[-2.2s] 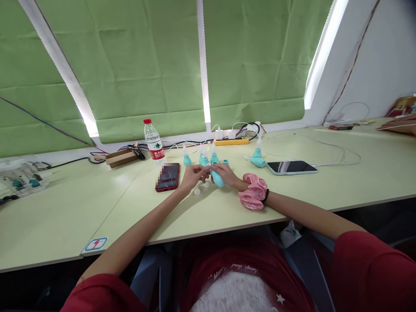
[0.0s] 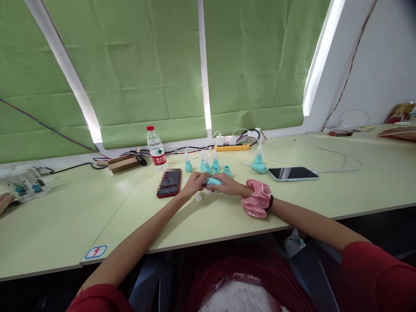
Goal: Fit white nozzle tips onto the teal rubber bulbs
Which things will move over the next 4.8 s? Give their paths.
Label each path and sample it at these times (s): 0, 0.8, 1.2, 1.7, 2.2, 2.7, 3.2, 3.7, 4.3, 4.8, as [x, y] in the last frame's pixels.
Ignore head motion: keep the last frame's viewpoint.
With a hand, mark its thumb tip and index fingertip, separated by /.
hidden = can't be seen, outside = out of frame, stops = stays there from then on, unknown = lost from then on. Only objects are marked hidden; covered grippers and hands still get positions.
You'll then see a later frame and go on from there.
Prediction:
teal rubber bulb: [214, 182] [219, 177] [220, 177] [236, 158] [234, 170] stops
teal rubber bulb: [258, 160] [258, 160] [258, 160] [258, 160] [258, 160] [254, 160] [251, 159] [249, 161] [237, 152] [214, 176]
teal rubber bulb: [260, 168] [260, 168] [260, 168] [260, 168] [260, 168] hidden hidden hidden [239, 160] hidden
left hand: [210, 173]/[208, 187] [207, 179]/[202, 181] [206, 176]/[206, 178] [213, 189]/[213, 184] [207, 182]/[203, 180] [212, 187]/[209, 178] [210, 185]/[209, 179] [211, 184]/[209, 178] [203, 170]/[204, 168] [199, 164]/[196, 178]
right hand: [207, 188]/[210, 189] [212, 180]/[217, 182] [212, 179]/[219, 180] [231, 157]/[233, 161] [231, 163]/[230, 164] [250, 154]/[262, 143] [248, 163]/[251, 158] [243, 166]/[250, 160] [227, 161]/[233, 145] [212, 190]/[209, 171]

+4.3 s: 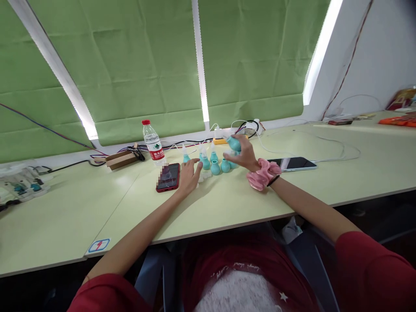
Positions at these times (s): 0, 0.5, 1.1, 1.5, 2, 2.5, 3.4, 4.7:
teal rubber bulb: [235, 144] [211, 168] [212, 168] [212, 168] [215, 168] [220, 170] [219, 173] [224, 177]
teal rubber bulb: [237, 152] hidden hidden hidden [215, 174] [219, 181] [217, 181] [213, 178]
left hand: [201, 163]/[201, 161] [196, 158]/[194, 171] [205, 173]/[198, 173] [200, 166]/[201, 165] [211, 171]/[209, 174] [205, 169]/[203, 170] [201, 167]/[202, 165] [204, 167]/[205, 169]
right hand: [225, 154]/[230, 137] [210, 183]/[206, 164] [209, 181]/[207, 164] [206, 179]/[208, 162] [208, 176]/[211, 162] [209, 174]/[216, 169] [211, 181]/[221, 178] [210, 171]/[210, 174]

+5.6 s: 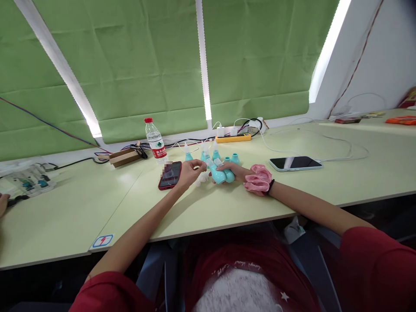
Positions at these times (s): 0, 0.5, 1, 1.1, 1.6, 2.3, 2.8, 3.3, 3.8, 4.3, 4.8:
teal rubber bulb: [229, 175] [231, 174] [229, 176] [227, 175] [219, 172] [216, 177] stops
left hand: [207, 166]/[206, 168] [207, 167]/[207, 169] [201, 172]/[202, 174] [201, 169]/[202, 172] [214, 172]/[216, 170] [213, 176]/[214, 179] [209, 180]/[208, 185] [210, 180]/[209, 184] [210, 183]/[211, 184] [211, 182]/[210, 188] [207, 174]/[207, 177]

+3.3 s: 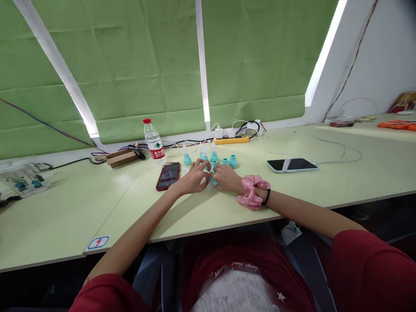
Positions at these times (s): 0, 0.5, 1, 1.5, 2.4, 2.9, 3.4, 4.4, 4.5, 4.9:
left hand: [208, 181]/[207, 185] [208, 184]/[209, 185] [209, 183]/[208, 189] [205, 175]/[205, 178] [197, 172]/[198, 173] [205, 168]/[203, 177] [200, 162]/[198, 174] [216, 178]/[208, 181] [216, 178]/[208, 181] [212, 173]/[203, 183]

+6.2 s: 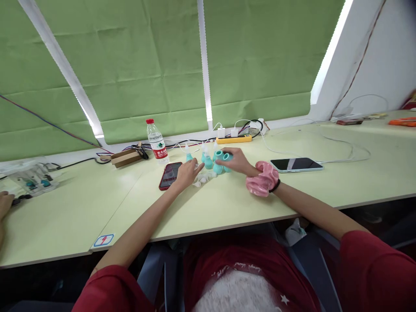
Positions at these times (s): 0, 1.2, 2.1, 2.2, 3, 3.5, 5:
teal rubber bulb: [227, 157] [243, 154] hidden hidden [250, 161] stops
teal rubber bulb: [219, 156] [239, 154] [240, 153] [240, 152] [238, 157] stops
teal rubber bulb: [189, 158] [189, 158] [189, 158] [189, 158] [191, 147] [213, 167] [215, 174]
left hand: [204, 165]/[198, 167] [209, 174]/[207, 171] [205, 169]/[205, 166] [204, 167]/[204, 163] [189, 140]/[189, 133] [206, 162]/[206, 157] [208, 173]/[210, 173]
right hand: [218, 161]/[219, 156] [237, 153]/[237, 151] [236, 150]/[236, 152] [237, 149]/[236, 151] [227, 154]/[225, 149] [209, 168]/[206, 159] [213, 175]/[211, 171]

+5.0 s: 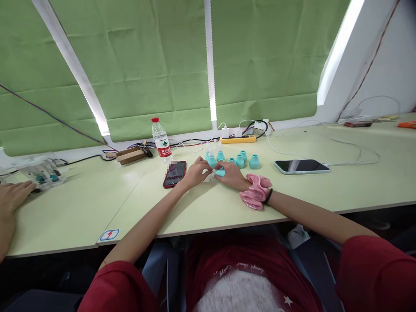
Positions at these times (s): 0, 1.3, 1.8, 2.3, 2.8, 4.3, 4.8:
left hand: [212, 172]/[214, 172] [207, 163]/[207, 166] [209, 164]/[211, 169] [214, 161]/[206, 176] [209, 166]/[203, 170] [215, 169]/[214, 160] [211, 147]/[208, 150]
right hand: [217, 174]/[215, 170] [214, 171]/[220, 176] [213, 179]/[215, 177] [208, 181]/[210, 183] [212, 172]/[217, 173] unknown

